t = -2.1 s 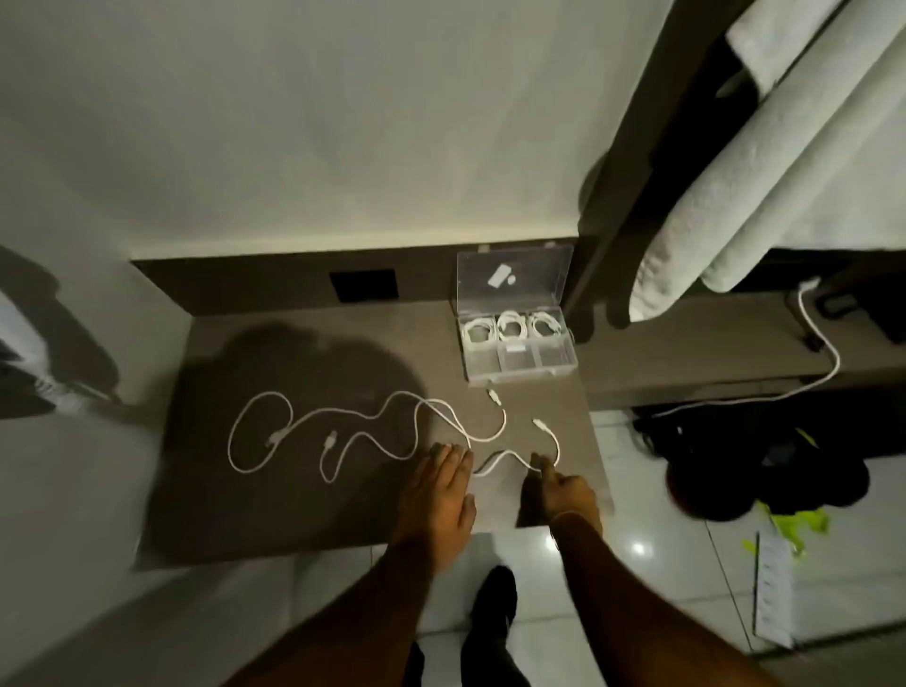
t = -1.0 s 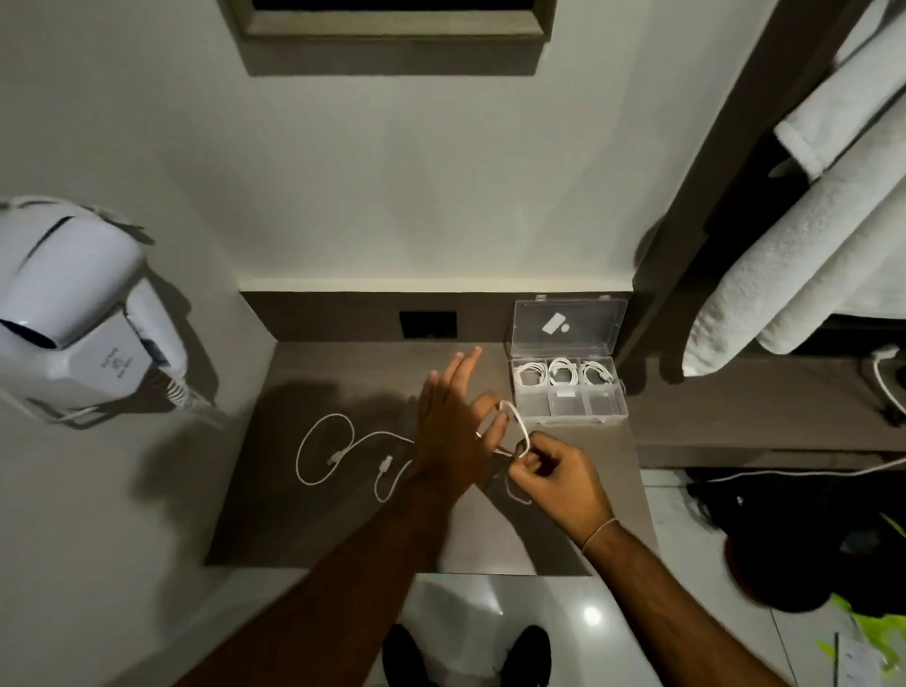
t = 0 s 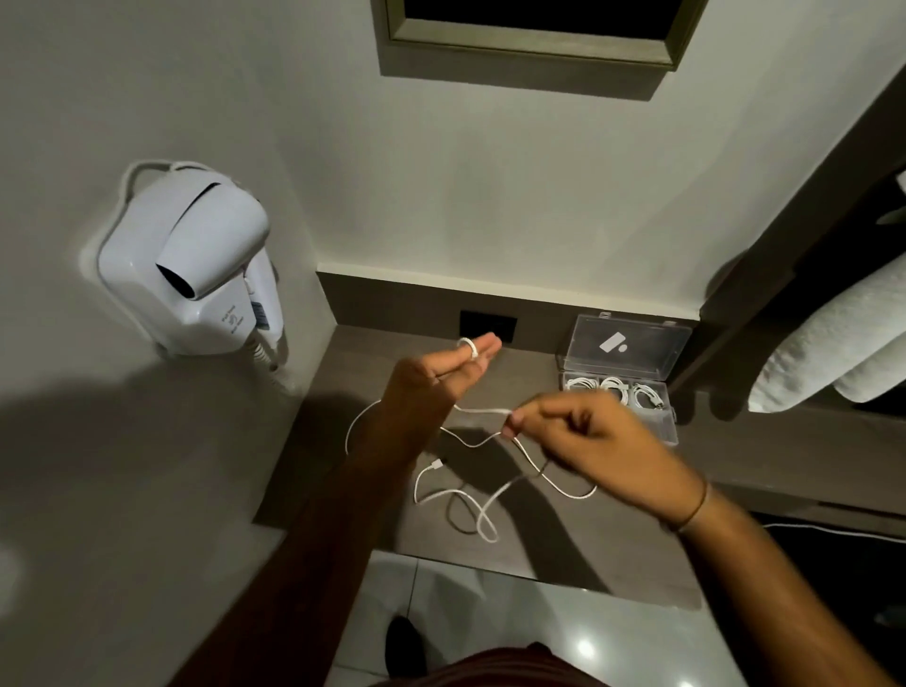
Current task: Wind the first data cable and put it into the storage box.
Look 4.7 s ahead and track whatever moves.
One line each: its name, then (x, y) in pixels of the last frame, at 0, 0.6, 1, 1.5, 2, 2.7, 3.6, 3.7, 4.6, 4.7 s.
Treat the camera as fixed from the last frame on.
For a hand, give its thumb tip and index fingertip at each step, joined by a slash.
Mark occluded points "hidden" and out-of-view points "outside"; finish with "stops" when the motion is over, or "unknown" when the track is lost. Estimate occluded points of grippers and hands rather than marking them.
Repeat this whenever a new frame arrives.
white data cable: (507, 432) (498, 379) (516, 385) (471, 350) (546, 390) (498, 362) (504, 344) (512, 352) (486, 403) (514, 399)
left hand: (484, 369)/(499, 343) (490, 351)/(511, 314) (505, 376)/(541, 378) (460, 333)/(487, 311) (524, 383)/(579, 381) (497, 381)/(516, 391) (510, 352)/(534, 351) (514, 357)/(539, 371) (496, 365)/(504, 402) (514, 359)/(522, 395)
right hand: (517, 412)/(506, 432) (487, 399)/(492, 447) (520, 342)/(523, 364) (490, 423)/(502, 470) (548, 305)/(569, 336) (514, 421)/(533, 456) (505, 415)/(496, 401) (498, 409)/(493, 405) (494, 398)/(493, 382) (512, 395)/(513, 379)

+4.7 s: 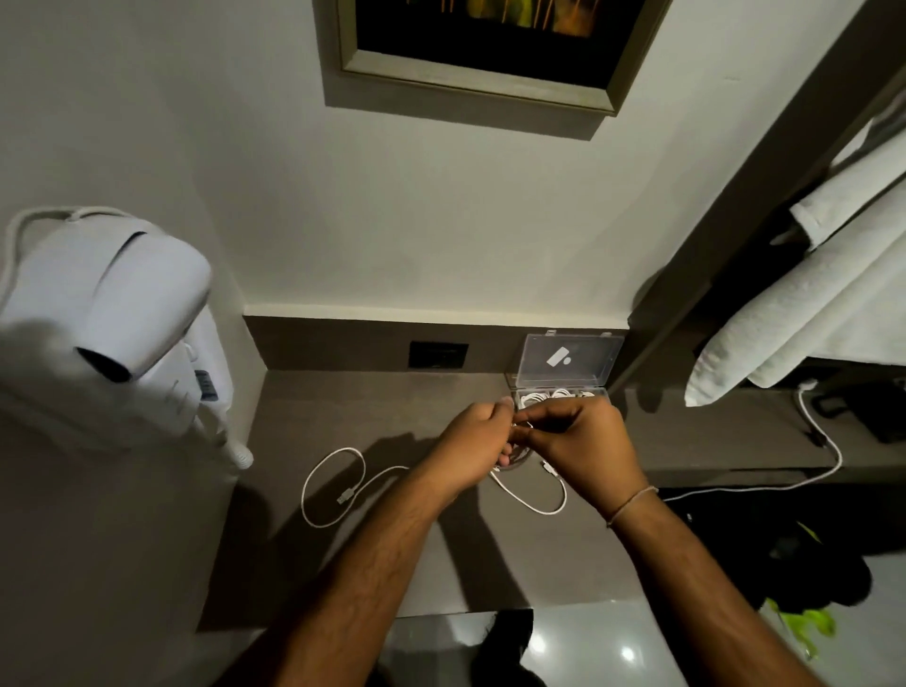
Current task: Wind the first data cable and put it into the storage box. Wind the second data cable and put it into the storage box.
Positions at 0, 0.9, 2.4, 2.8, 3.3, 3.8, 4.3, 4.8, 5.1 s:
white data cable: (515, 438) (571, 427) (541, 437) (544, 434) stops
left hand: (505, 396)/(519, 431) (573, 402)/(573, 407) (531, 437)/(528, 424) (528, 439)/(534, 437) (545, 418)/(544, 409) (514, 422)/(516, 400) (492, 471)/(491, 443) (465, 470)/(480, 478) (454, 420)/(482, 426)
right hand: (512, 433)/(511, 418) (576, 410)/(572, 399) (552, 428)/(549, 426) (561, 429)/(559, 426) (557, 464)/(558, 457) (547, 474)/(546, 459) (536, 482)/(541, 483) (469, 444)/(466, 442) (456, 411)/(447, 413)

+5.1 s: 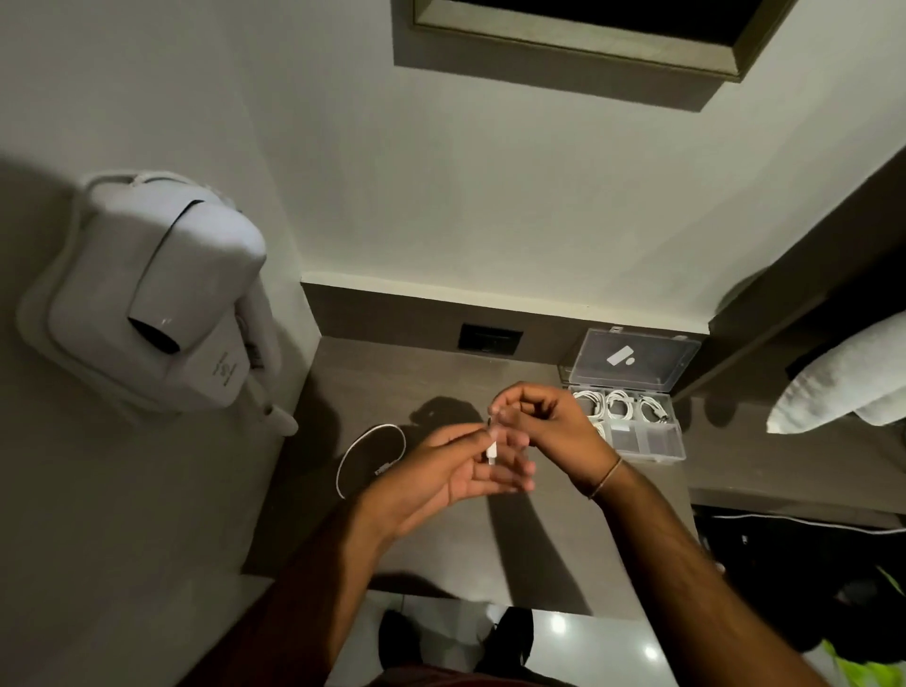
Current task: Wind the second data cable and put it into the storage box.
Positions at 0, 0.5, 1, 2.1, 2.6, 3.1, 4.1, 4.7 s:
white data cable: (439, 450) (511, 431) (519, 408) (461, 345) (522, 371) (525, 401) (529, 375) (530, 382)
left hand: (497, 423)/(527, 432) (512, 384)/(533, 368) (535, 376)/(569, 358) (468, 330)/(487, 319) (533, 354)/(578, 345) (539, 390)/(568, 400) (531, 375)/(550, 357) (540, 381)/(554, 362)
right hand: (501, 411)/(490, 412) (532, 432)/(539, 447) (525, 365)/(525, 380) (503, 405)/(526, 448) (515, 352)/(520, 376) (555, 363)/(569, 378) (540, 425)/(544, 410) (541, 413)/(551, 389)

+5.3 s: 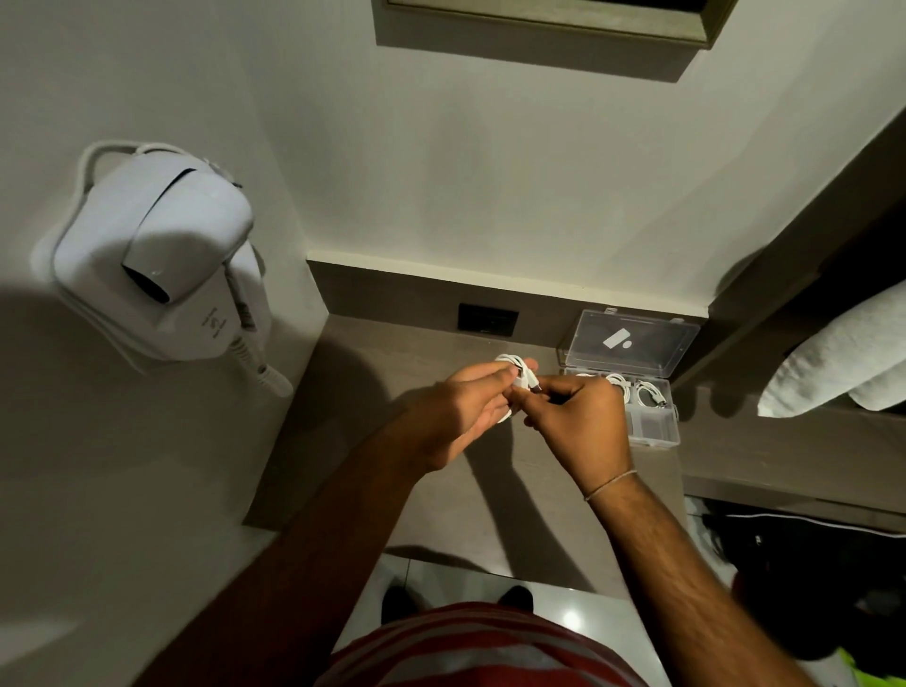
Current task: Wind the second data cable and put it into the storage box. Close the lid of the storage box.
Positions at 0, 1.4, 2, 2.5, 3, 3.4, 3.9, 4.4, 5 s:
white data cable: (515, 380) (567, 414) (624, 406) (627, 410) (622, 415) (624, 417) (628, 412) stops
clear plastic storage box lid: (631, 343) (631, 343) (631, 343) (631, 343) (631, 343) (631, 343) (631, 343) (637, 340) (630, 379)
left hand: (507, 372)/(523, 367) (552, 401)/(560, 393) (602, 410)/(597, 404) (610, 406)/(609, 411) (598, 422)/(621, 399) (605, 408)/(606, 408) (618, 396)/(621, 385) (599, 375)/(606, 318) (602, 390)/(609, 371)
right hand: (511, 386)/(514, 389) (575, 421)/(575, 412) (627, 409)/(629, 405) (629, 412)/(632, 407) (629, 415)/(633, 422) (630, 431)/(631, 419) (632, 423)/(630, 419) (671, 401)/(664, 391) (687, 404)/(691, 403)

